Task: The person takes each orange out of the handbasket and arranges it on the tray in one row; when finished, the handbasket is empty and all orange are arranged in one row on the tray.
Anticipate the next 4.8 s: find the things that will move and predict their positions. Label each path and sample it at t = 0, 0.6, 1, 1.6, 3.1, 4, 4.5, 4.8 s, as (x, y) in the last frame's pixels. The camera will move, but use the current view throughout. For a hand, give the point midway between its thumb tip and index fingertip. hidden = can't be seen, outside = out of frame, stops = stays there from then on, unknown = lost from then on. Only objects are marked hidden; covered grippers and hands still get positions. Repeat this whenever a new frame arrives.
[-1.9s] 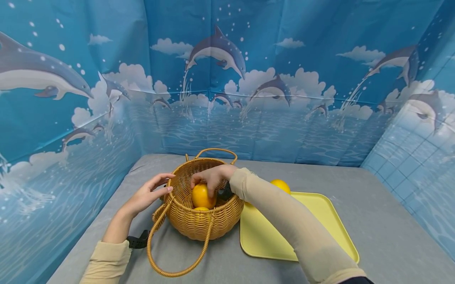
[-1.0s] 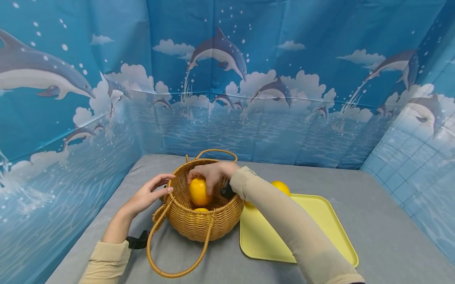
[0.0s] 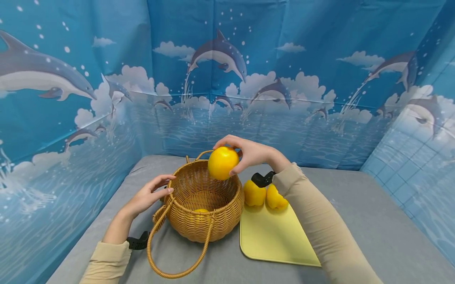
round orange: (223, 163) (273, 167) (295, 183) (310, 193) (306, 201) (304, 198) stops
right hand: (229, 161) (279, 164) (302, 180) (316, 189) (313, 195) stops

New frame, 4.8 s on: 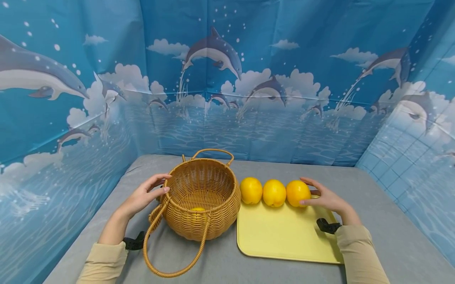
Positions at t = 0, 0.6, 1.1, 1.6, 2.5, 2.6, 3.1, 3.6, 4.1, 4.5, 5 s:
right hand: (308, 189) (306, 179) (281, 176) (241, 166) (195, 172) (195, 175) (193, 190) (197, 202) (199, 205) (199, 204) (201, 201)

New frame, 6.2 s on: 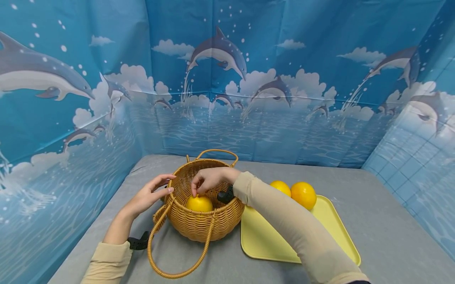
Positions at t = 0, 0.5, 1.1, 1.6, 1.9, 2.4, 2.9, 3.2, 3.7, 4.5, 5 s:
oval yellow orange: (200, 205) (200, 203) (202, 203) (202, 202) (202, 201) (197, 194) (206, 175) (227, 167) (275, 171) (330, 196) (337, 204)
right hand: (203, 195) (203, 198) (207, 203) (210, 204) (210, 202) (205, 193) (214, 172) (236, 165) (286, 169) (341, 195) (348, 202)

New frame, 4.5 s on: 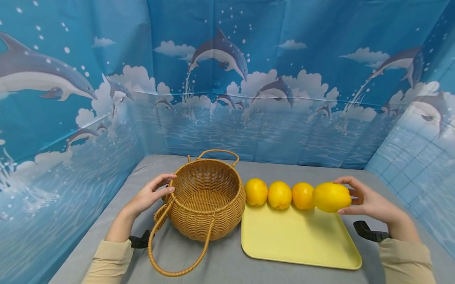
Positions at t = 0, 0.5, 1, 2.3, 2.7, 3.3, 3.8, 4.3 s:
oval yellow orange: (331, 197) (338, 205) (336, 211) (331, 203) (330, 202) (328, 198) stops
right hand: (343, 196) (349, 203) (347, 206) (341, 196) (339, 194) stops

